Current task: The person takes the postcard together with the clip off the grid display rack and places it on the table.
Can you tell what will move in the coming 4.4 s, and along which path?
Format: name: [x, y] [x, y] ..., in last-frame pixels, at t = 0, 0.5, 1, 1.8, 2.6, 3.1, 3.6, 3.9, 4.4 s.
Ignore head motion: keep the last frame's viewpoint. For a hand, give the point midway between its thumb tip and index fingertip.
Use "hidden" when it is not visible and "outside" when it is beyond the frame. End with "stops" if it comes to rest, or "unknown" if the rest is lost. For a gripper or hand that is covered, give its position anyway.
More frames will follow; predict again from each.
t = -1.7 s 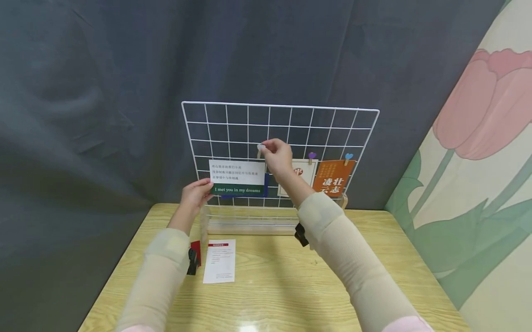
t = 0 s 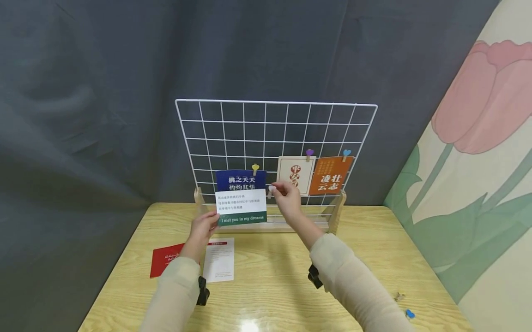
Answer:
white and green postcard: [241, 207] [242, 214] [242, 219] [246, 229] [247, 238] [247, 243] [251, 246] [252, 247] [255, 248]
white heart clip: [271, 191] [280, 200] [292, 212] [317, 238] [345, 261] [362, 275] [370, 286] [373, 290] [379, 295]
left hand: [225, 214] [226, 221] [226, 226] [231, 235] [232, 243] [234, 247] [237, 248] [239, 249] [241, 252]
right hand: [277, 187] [287, 197] [299, 208] [325, 235] [353, 260] [370, 274] [381, 286] [385, 289] [391, 295]

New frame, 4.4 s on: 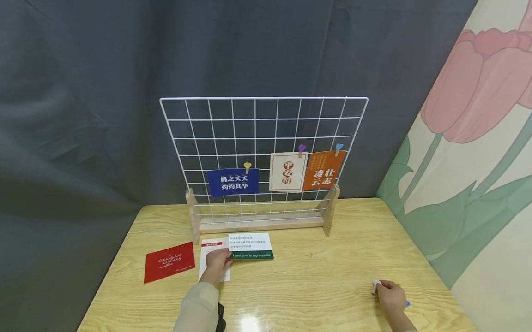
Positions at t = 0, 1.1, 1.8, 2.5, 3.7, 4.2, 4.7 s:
white and green postcard: [251, 246] [254, 246] [264, 251] stops
white heart clip: [375, 286] [390, 292] [391, 294] stops
left hand: [237, 251] [240, 250] [235, 247] [232, 243] [241, 219] [246, 207] [255, 197]
right hand: [387, 286] [399, 292] [406, 287] [403, 264] [395, 218] [392, 196] [395, 185]

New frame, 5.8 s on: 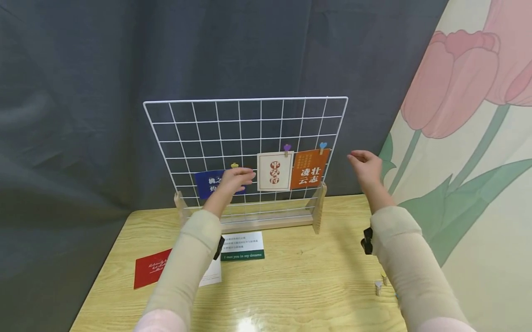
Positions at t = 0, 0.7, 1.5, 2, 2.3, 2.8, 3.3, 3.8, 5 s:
left hand: [260, 172] [273, 165] [294, 167] [297, 167] [297, 166] [301, 168] [304, 169] stops
right hand: [355, 154] [337, 147] [330, 144] [330, 142] stops

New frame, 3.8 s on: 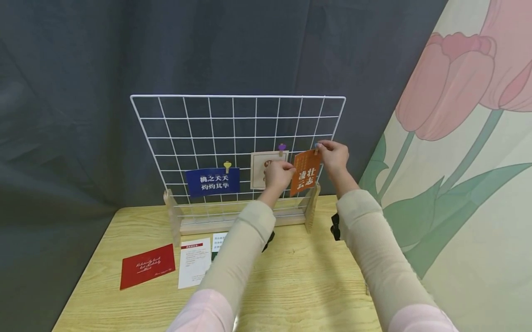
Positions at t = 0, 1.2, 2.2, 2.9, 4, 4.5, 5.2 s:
orange postcard: [306, 172] [310, 178] [300, 190] [296, 199] [287, 212] [284, 221] [279, 236]
light blue heart clip: [318, 148] [318, 145] [321, 160] [319, 171] [318, 189] [319, 201] [323, 223]
left hand: [301, 168] [302, 169] [292, 182] [288, 191] [280, 204] [277, 212] [270, 227]
right hand: [324, 143] [325, 139] [327, 155] [326, 167] [326, 186] [326, 197] [331, 219]

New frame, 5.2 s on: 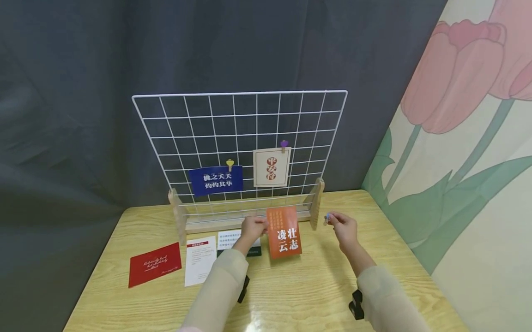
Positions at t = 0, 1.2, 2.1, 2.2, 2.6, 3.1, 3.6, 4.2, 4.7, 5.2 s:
orange postcard: [283, 232] [274, 259] [253, 274] [250, 275] [245, 279] [240, 284] stops
light blue heart clip: [327, 219] [350, 246] [363, 263] [363, 264] [365, 269] [366, 273] stops
left hand: [275, 223] [263, 249] [242, 263] [239, 264] [233, 267] [229, 273] [228, 274] [217, 264] [211, 248] [209, 230]
right hand: [335, 215] [358, 243] [371, 261] [372, 263] [374, 266] [375, 270] [378, 272] [383, 262] [382, 250] [380, 231]

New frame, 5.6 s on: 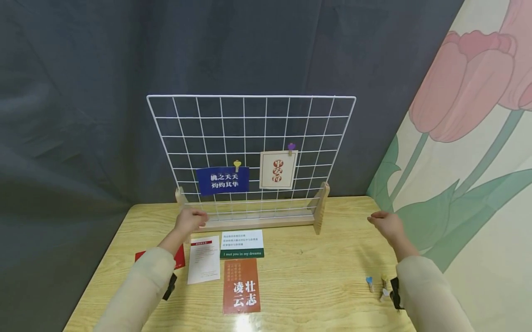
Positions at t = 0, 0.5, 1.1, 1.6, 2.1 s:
left hand: [213, 216] [220, 197] [234, 181] [247, 176] unknown
right hand: [376, 217] [367, 191] [348, 168] [330, 157] unknown

